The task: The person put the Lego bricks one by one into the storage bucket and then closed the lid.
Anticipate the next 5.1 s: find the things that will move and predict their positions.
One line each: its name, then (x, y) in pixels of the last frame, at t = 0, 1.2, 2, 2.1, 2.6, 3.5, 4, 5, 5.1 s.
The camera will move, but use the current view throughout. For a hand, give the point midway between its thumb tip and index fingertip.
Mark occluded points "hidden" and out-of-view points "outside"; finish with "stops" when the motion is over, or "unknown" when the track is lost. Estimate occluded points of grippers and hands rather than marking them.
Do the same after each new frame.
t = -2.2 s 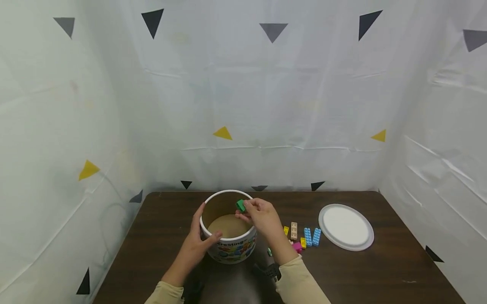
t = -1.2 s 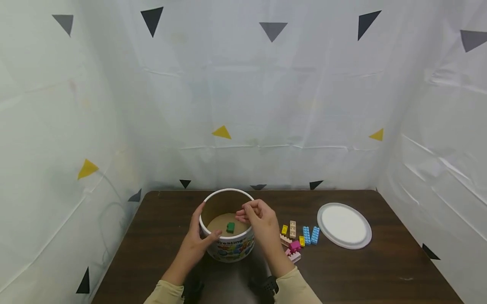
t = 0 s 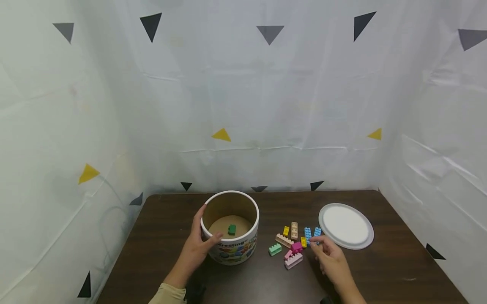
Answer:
magenta square brick: (297, 247) (297, 249) (299, 241) (297, 240) (294, 237) (264, 226) (241, 193) (227, 193) (226, 205)
right hand: (308, 236) (295, 243) (300, 241) (300, 240) (296, 239) (270, 222) (248, 189) (233, 187) (232, 188)

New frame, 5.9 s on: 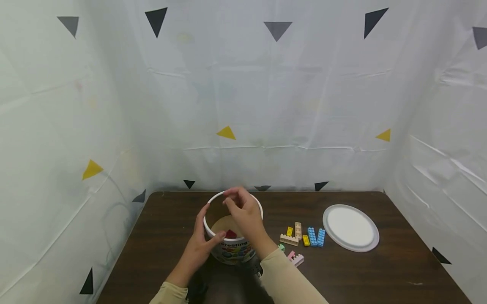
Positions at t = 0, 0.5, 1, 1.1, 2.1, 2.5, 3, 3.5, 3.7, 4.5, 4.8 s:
long pale pink brick: (298, 260) (298, 260) (298, 260) (298, 260) (299, 258) (301, 259) (301, 252) (307, 247) (307, 244) (270, 218) (254, 192)
right hand: (227, 195) (239, 236) (296, 242) (298, 240) (293, 255) (297, 255) (298, 247) (306, 241) (306, 238) (273, 212) (259, 190)

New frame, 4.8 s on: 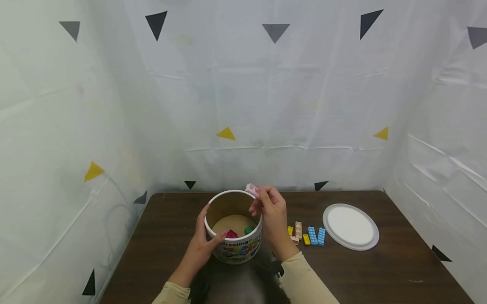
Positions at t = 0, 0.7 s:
long pale pink brick: (253, 191) (240, 186)
right hand: (259, 190) (248, 182)

